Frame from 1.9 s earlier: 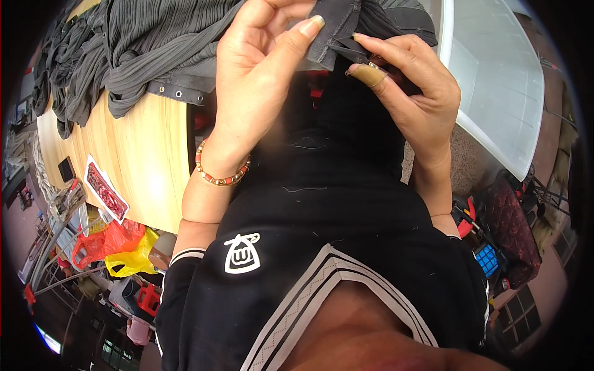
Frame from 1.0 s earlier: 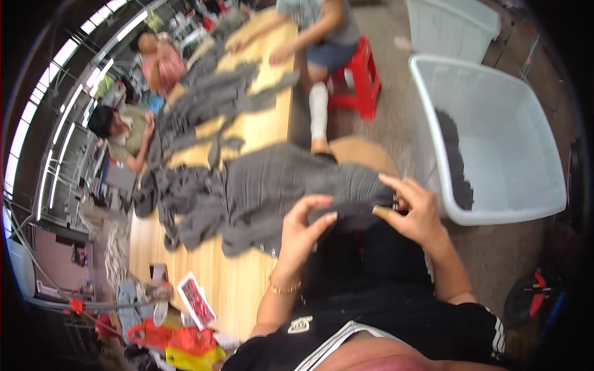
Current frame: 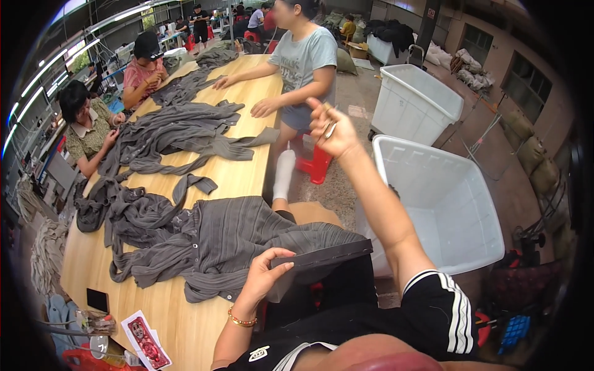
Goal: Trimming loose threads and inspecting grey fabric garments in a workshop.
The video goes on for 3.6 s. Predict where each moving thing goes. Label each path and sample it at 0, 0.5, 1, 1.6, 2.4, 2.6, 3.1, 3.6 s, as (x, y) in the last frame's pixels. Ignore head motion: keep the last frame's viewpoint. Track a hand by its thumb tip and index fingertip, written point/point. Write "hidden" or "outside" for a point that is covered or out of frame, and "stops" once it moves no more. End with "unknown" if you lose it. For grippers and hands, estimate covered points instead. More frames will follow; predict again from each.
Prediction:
grey ribbed garment: (232, 241) (238, 243) (236, 244) (234, 251) (251, 249) (262, 245) (259, 248) (295, 212)
thread snips: (329, 129) (302, 192) (304, 194) (231, 193) (347, 265) (419, 194) (408, 167) (424, 159)
left hand: (292, 266)/(293, 256) (308, 277)/(309, 269) (307, 277)/(309, 269) (312, 281)/(314, 273) (313, 271)/(310, 254) (312, 260)/(303, 241) (230, 254)/(226, 247) (272, 210)/(279, 191)
right hand: (326, 105)/(309, 99) (291, 174)/(277, 175) (292, 177)/(278, 177) (218, 198)/(217, 209) (339, 266)/(334, 256) (394, 196)/(389, 183) (406, 163)/(393, 158) (408, 158)/(401, 150)

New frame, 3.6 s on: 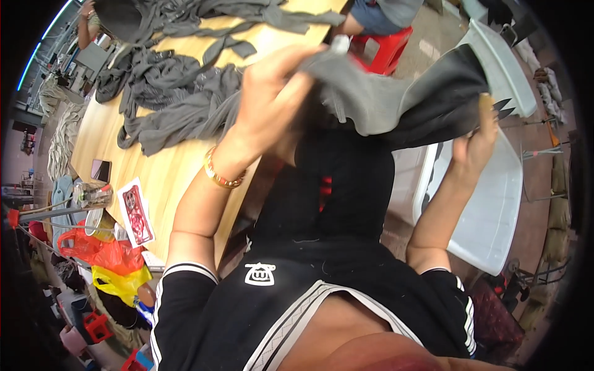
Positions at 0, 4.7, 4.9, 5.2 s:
grey ribbed garment: (334, 88) (192, 84) stops
thread snips: (497, 110) hidden (527, 320) (378, 147)

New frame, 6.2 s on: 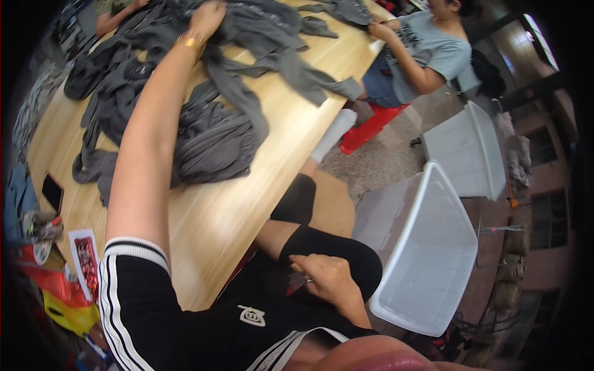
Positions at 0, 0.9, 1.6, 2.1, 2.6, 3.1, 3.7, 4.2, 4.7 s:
grey ribbed garment: (200, 139) (176, 145) (178, 123) (172, 118) (115, 71) (182, 177) (181, 189) (131, 219) (140, 182)
thread snips: (300, 281) (306, 282) (302, 273) (297, 269) (299, 271) (307, 271) (325, 276) (224, 222) (241, 190)
left hand: (225, 4)/(220, 5) (180, 155)/(182, 139) unknown
right hand: (295, 269)/(294, 259) (302, 274)/(302, 269) (303, 269)/(301, 266) (304, 266)/(296, 260) (303, 269)/(297, 263) (306, 267)/(301, 262) (311, 275)/(301, 268) (212, 225)/(203, 207) (241, 187)/(238, 181)

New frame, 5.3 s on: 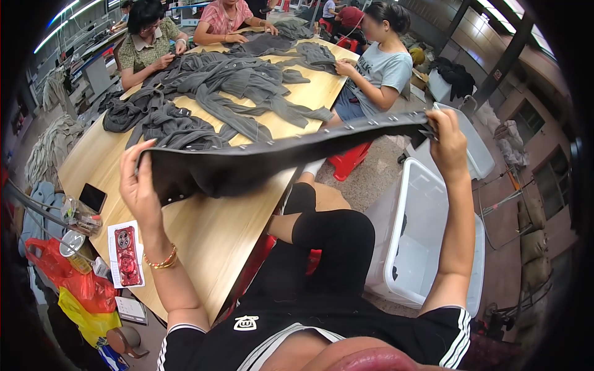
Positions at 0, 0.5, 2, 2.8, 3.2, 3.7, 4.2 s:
grey ribbed garment: (241, 160) (267, 176) (313, 224) (313, 223) (321, 228) (319, 228) (318, 232)
thread snips: (431, 132) (458, 211) (392, 235) (378, 240) (380, 240) (382, 240) (384, 246)
left hand: (145, 154)/(151, 143) (301, 197)/(312, 188) (320, 228)/(314, 233) (325, 236)/(327, 232) (318, 235)/(320, 229) (317, 241)/(318, 235) (301, 238)/(311, 233)
right hand: (434, 124)/(431, 113) (460, 214)/(461, 203) (377, 237)/(378, 235) (365, 239)/(364, 238) (366, 239)/(365, 238) (367, 239)/(367, 238) (366, 244)/(368, 242)

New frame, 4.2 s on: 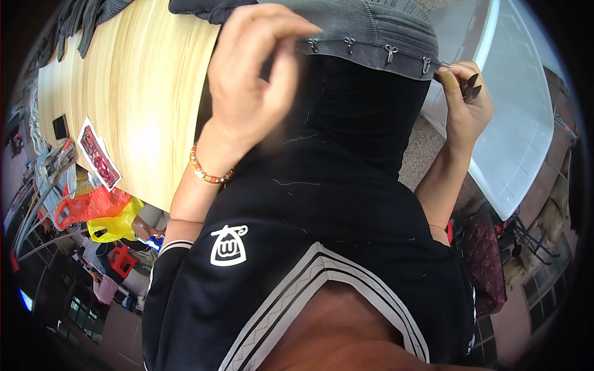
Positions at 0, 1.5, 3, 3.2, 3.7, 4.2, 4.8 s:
grey ribbed garment: (334, 23) outside outside outside (309, 4) (296, 0) outside
thread snips: (470, 89) (461, 97) (477, 111) (470, 99) (460, 101) (461, 99) (459, 79)
left hand: (287, 38)/(306, 27) (379, 54)/(391, 36) (346, 30)/(346, 21) (368, 61)/(381, 36) (204, 31)/(226, 8) (180, 38)/(191, 18) (148, 30)/(153, 16)
right hand: (438, 69)/(442, 66) (426, 73)/(433, 69) (443, 83)/(455, 70) (444, 79)/(447, 66) (435, 82)/(440, 69) (435, 80)/(444, 68) (440, 61)/(437, 50)

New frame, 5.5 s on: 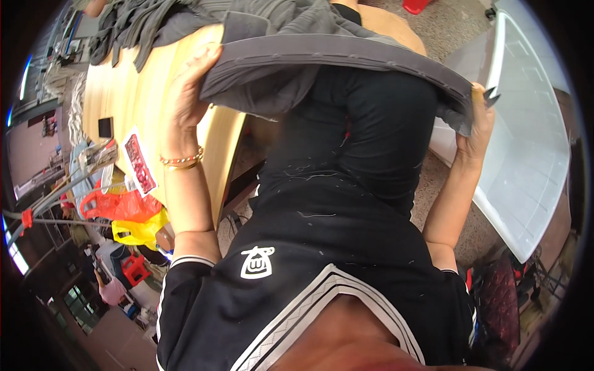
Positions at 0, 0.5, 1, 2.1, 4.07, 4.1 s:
grey ribbed garment: (288, 42) (294, 31) (286, 25) (288, 32) (285, 70) (283, 71)
thread snips: (488, 97) (489, 100) (491, 152) (467, 106) (452, 103) (453, 101)
left hand: (208, 50)/(221, 47) (263, 87)/(270, 86) (117, 143)/(132, 143) (388, 60)/(384, 46) (375, 75)/(377, 65) (374, 75)/(376, 64)
right hand: (475, 89)/(467, 81) (482, 90)/(474, 87) (468, 169)/(468, 153) (436, 92)/(438, 69) (422, 87)/(431, 65) (422, 88)/(432, 65)

